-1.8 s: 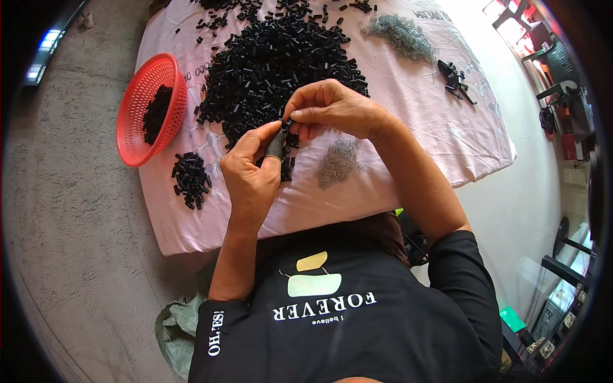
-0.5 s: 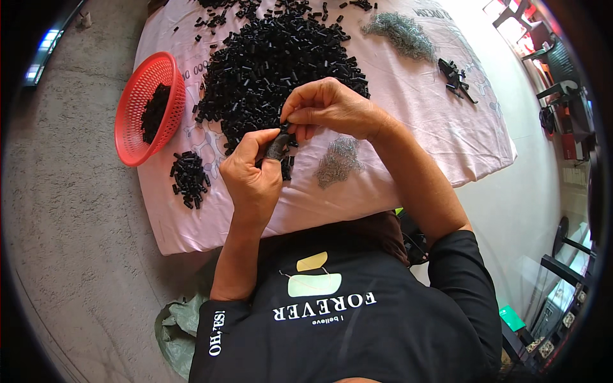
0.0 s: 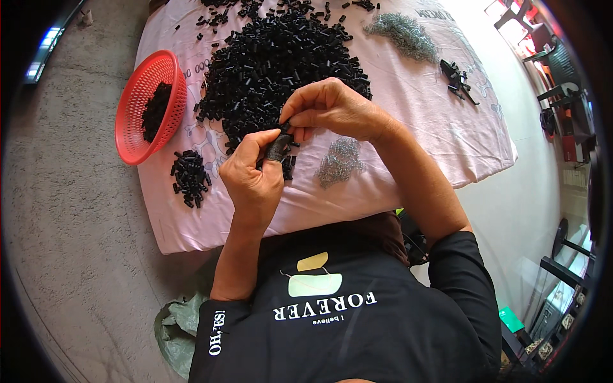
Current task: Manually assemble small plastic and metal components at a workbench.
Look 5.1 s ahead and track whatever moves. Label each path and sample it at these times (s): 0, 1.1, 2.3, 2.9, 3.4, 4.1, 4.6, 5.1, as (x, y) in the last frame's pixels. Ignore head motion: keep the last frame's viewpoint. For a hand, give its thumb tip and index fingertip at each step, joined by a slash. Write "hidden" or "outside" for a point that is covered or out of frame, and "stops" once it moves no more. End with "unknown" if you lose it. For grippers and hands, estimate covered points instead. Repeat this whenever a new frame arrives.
small black plastic clip: (285, 128) (286, 128) (178, 115) hidden hidden hidden hidden hidden
small black plastic clip: hidden hidden hidden hidden hidden (285, 122) (298, 91) (313, 66)
left hand: (268, 149)/(273, 131) (288, 154)/(287, 122) (180, 125)/(173, 108) (251, 141)/(262, 123) (276, 139)/(280, 123) (265, 149)/(273, 125) (275, 146)/(284, 127) (297, 142)/(309, 128)
right hand: (292, 122)/(283, 121) (293, 133)/(277, 119) (297, 98)/(289, 95) (304, 98)/(300, 108) (309, 80)/(302, 86) (295, 124)/(289, 119) (301, 91)/(297, 92) (316, 66)/(312, 66)

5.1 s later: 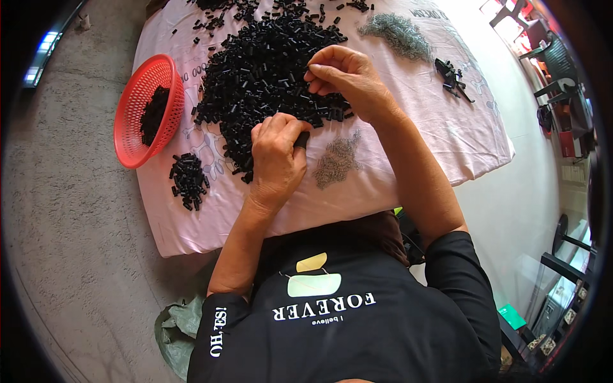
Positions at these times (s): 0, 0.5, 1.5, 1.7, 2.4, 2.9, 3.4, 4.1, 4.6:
small black plastic clip: (307, 68) (315, 57) (287, 112) (286, 111) (290, 94) (290, 98) (290, 103) (288, 118) (288, 125)
left hand: (293, 144)/(305, 130) (322, 125)/(337, 105) (276, 133)/(278, 113) (275, 133)/(277, 114) (299, 165)/(309, 154) (301, 168)/(311, 155) (291, 168)/(308, 153) (265, 149)/(272, 126) (264, 148)/(274, 128)
right hand: (311, 68)/(307, 68) (321, 58)/(313, 56) (289, 109)/(287, 117) (288, 110)/(287, 117) (292, 92)/(289, 99) (291, 96)/(289, 104) (292, 102)/(289, 107) (291, 114)/(288, 119) (290, 121)/(290, 128)

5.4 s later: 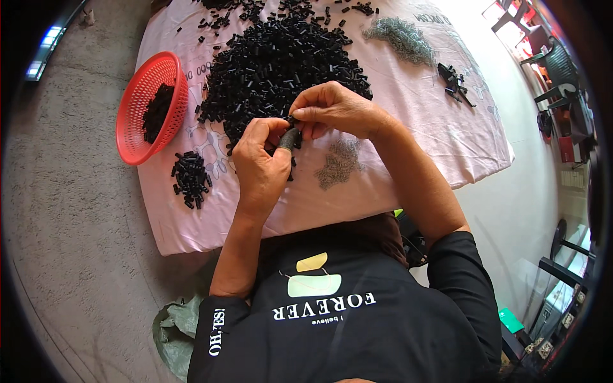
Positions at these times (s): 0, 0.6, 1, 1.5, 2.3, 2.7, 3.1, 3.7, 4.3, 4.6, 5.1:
small black plastic clip: (291, 120) (288, 116) (290, 119) (287, 123) (289, 130) (288, 129) stops
left hand: (282, 140)/(286, 126) (286, 134)/(286, 123) (278, 137)/(274, 124) (274, 143)/(276, 126) (275, 150)/(280, 135) (273, 149)/(278, 135) stops
right hand: (294, 114)/(292, 121) (291, 113)/(288, 116) (293, 112)/(289, 118) (292, 118)/(289, 125) (291, 120)/(288, 129) (288, 117)/(289, 131) (287, 116)/(290, 132) (286, 117)/(288, 132) stops

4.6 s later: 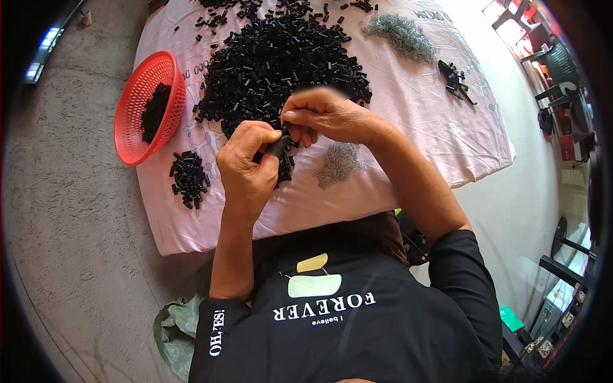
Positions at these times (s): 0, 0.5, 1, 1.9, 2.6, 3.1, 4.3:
small black plastic clip: (284, 127) (282, 129) (282, 128) (285, 132) (282, 129) (283, 126) (235, 113)
left hand: (269, 148)/(277, 135) (266, 150)/(274, 137) (268, 147)/(272, 137) (275, 153)/(277, 140) (278, 151)/(283, 116) (276, 147)/(283, 115) (230, 130)/(232, 105)
right hand: (283, 115)/(285, 129) (281, 117)/(282, 130) (287, 122)/(278, 128) (288, 124)/(281, 132) (283, 126)/(276, 134) (284, 121)/(280, 130) (289, 95)/(279, 103)

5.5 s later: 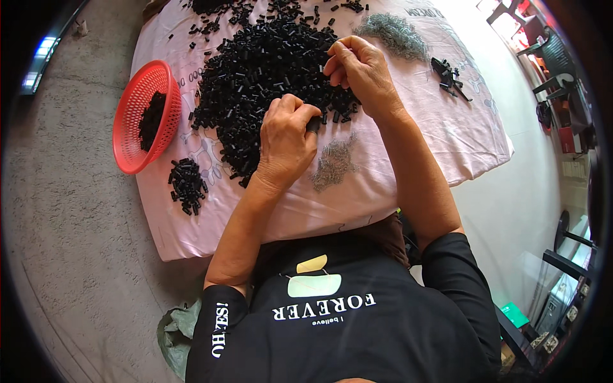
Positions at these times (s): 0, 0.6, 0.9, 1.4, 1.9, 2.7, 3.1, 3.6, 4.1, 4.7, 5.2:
small black plastic clip: hidden hidden (285, 117) (298, 77) (293, 87) (293, 84) (293, 87) (294, 77) (305, 66) (309, 59) (311, 58)
left hand: (304, 129)/(316, 114) (273, 135)/(280, 112) (272, 138)/(275, 116) (296, 146)/(308, 133) (304, 159)/(322, 144) (294, 157)/(309, 137) (289, 155)/(301, 139) (274, 153)/(283, 135) (296, 140)/(309, 125) (307, 128)/(320, 113) (326, 125)/(329, 115)
right hand: (335, 46)/(329, 54) (297, 101)/(292, 102) (290, 119)/(285, 115) (305, 74)/(298, 71) (300, 80)/(292, 76) (297, 87)/(289, 76) (295, 93)/(297, 83) (298, 77)/(294, 72) (309, 65)/(302, 64) (312, 59)/(307, 59) (313, 57)/(313, 62)

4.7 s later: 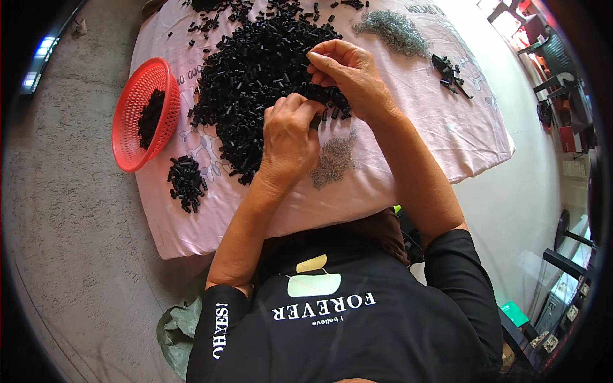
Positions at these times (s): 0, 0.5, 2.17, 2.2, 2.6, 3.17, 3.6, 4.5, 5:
small black plastic clip: (308, 56) (310, 54) (294, 80) (295, 80) (295, 82) (294, 88) (288, 99) (295, 92) (293, 93)
left hand: (306, 125)/(320, 109) (325, 122)/(329, 112) (309, 145)/(323, 133) (311, 144)/(325, 133) (317, 140)/(330, 131) (271, 131)/(285, 103) (272, 121)/(278, 97) (296, 133)/(307, 116) (286, 134)/(297, 115)
right hand: (311, 55)/(307, 55) (313, 54)/(313, 58) (297, 80)/(293, 79) (296, 81)/(293, 80) (298, 81)/(294, 81) (297, 85)/(289, 86) (293, 94)/(285, 97) (296, 89)/(291, 94) (295, 90)/(290, 92)

